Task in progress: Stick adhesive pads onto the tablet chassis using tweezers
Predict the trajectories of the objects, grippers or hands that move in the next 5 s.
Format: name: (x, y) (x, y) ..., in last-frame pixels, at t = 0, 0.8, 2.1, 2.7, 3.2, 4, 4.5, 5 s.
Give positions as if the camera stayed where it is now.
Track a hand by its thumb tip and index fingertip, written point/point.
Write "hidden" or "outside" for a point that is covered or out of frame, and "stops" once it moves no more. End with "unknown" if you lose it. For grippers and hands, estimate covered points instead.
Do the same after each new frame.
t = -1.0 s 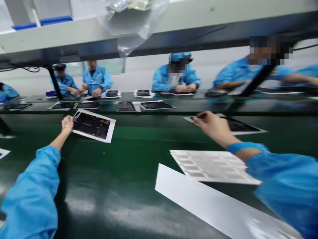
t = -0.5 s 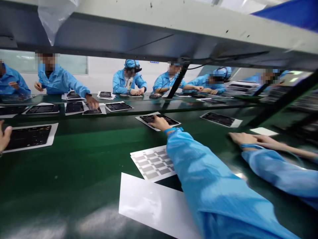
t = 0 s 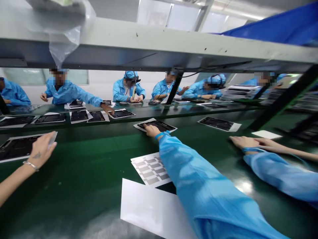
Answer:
black tweezers: hidden hidden (269, 222) (274, 226) (180, 211) (106, 195) stops
black tablet chassis on white liner: (157, 126) outside outside outside outside outside outside outside
small grey adhesive pad: hidden hidden (238, 231) (240, 234) (163, 227) (104, 220) stops
left hand: (54, 141)/(54, 133) outside outside outside (89, 206)/(91, 205) (80, 224)/(94, 221) stops
right hand: (143, 132)/(143, 128) (295, 230)/(261, 211) (251, 216)/(248, 223) (260, 217)/(255, 222) (180, 209)/(172, 210) (97, 195)/(107, 204) (99, 195)/(109, 208) (98, 195)/(109, 208)

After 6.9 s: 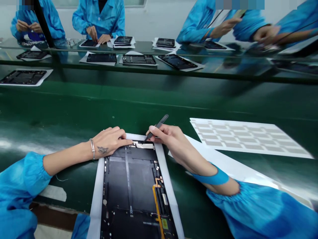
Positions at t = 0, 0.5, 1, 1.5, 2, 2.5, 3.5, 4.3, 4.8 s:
black tweezers: (157, 128) (162, 129) (156, 136) (155, 140) (180, 136) (174, 136) (164, 139) (172, 141) (191, 133)
black tablet chassis on white liner: (134, 187) (134, 188) (134, 188) (135, 188) (135, 190) (135, 188) (134, 196) (135, 194) (135, 192)
left hand: (120, 142)/(131, 143) (119, 141)/(133, 143) (123, 143)/(133, 143) (122, 143)/(134, 143) (129, 145)/(138, 145) (128, 144)/(140, 145) (122, 142)/(138, 145) (125, 145)/(136, 148) (136, 142)/(136, 142)
right hand: (147, 126)/(151, 138) (151, 129)/(152, 139) (146, 135)/(143, 141) (146, 140)/(141, 143) (171, 135)/(165, 138) (166, 133)/(160, 139) (153, 139)/(149, 142) (159, 144)/(158, 149) (179, 133)/(173, 133)

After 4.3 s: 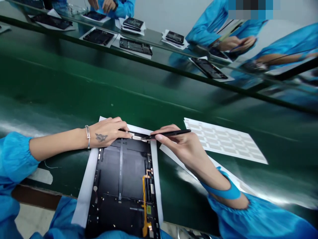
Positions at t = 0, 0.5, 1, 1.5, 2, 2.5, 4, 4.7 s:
black tweezers: (168, 134) (186, 128) (198, 136) (157, 143) (159, 143) (191, 127) (167, 126) (165, 128)
black tablet chassis on white liner: (124, 181) (152, 199) (159, 188) (137, 204) (108, 194) hidden hidden hidden
small grey adhesive pad: (140, 139) (139, 137) (139, 137) (139, 137) (139, 137) (134, 130) hidden hidden
left hand: (119, 134)/(130, 138) (130, 132)/(131, 132) (147, 135)/(146, 128) (123, 129)/(140, 127) (123, 131)/(142, 127) (119, 118)/(116, 119) (122, 119)/(129, 112) unknown
right hand: (155, 136)/(152, 140) (176, 127)/(168, 127) (181, 130)/(174, 122) (150, 142)/(141, 138) (153, 142)/(146, 137) (181, 123)/(174, 118) (161, 125)/(148, 126) (158, 127)/(145, 133)

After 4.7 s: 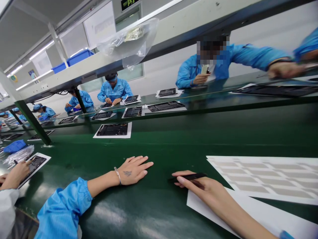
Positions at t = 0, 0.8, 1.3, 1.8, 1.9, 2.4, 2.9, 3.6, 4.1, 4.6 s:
black tweezers: (188, 177) (188, 178) (188, 179) (190, 179) (190, 178) (194, 178) (193, 179) hidden hidden hidden
black tablet chassis on white liner: hidden hidden hidden (302, 121) (302, 121) (302, 121) (302, 121) (313, 116) (305, 117) (280, 117)
right hand: (176, 176)/(175, 185) (177, 177)/(174, 183) (177, 177)/(174, 183) (178, 176)/(181, 190) (178, 177)/(182, 191) (179, 176)/(190, 194) (179, 175)/(172, 173) (238, 114)/(242, 112) (251, 121)/(257, 116) (225, 122)/(229, 116)

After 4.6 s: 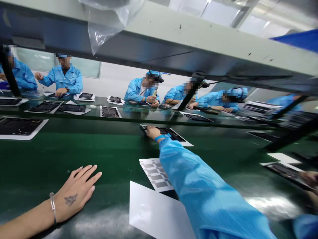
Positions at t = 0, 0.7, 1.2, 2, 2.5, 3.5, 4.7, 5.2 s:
black tweezers: hidden outside outside (270, 224) (265, 221) hidden (125, 185) (122, 185)
black tablet chassis on white liner: (165, 135) (110, 208) outside outside outside outside outside outside
long white backing sheet: (166, 216) (166, 216) (166, 216) (166, 216) (166, 216) outside hidden hidden
small grey adhesive pad: hidden hidden hidden (246, 237) (247, 238) hidden (114, 206) (113, 207)
left hand: (95, 187)/(103, 175) (94, 235)/(103, 230) outside outside outside outside outside (93, 212)/(97, 210)
right hand: (145, 134)/(147, 131) (162, 237)/(144, 221) outside (253, 220)/(247, 225) (249, 216)/(246, 225) unknown

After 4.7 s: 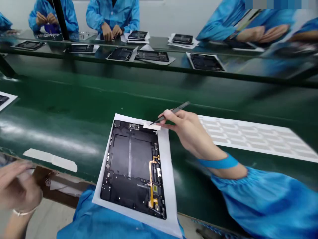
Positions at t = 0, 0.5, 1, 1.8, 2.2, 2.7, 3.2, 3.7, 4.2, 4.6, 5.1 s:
black tweezers: (170, 113) (164, 115) (163, 115) (163, 116) (163, 116) (162, 115) (165, 116) (165, 116) (164, 116) (163, 116) (166, 115)
left hand: (84, 169)/(87, 161) (132, 129)/(134, 131) (133, 129)/(136, 130) (132, 129)/(136, 130) (131, 129)/(138, 129) (129, 130)/(135, 129) (130, 131)/(135, 130) (130, 131)/(136, 130) (130, 131)/(136, 130) (130, 131)/(138, 129) (128, 131)/(138, 128)
right hand: (163, 110)/(164, 122) (157, 112)/(159, 124) (155, 112)/(159, 125) (154, 113)/(158, 125) (154, 112)/(158, 125) (154, 112)/(158, 125) (156, 113)/(158, 124) (156, 113)/(158, 125) (155, 113)/(159, 125) (155, 113)/(159, 125) (155, 114)/(156, 124)

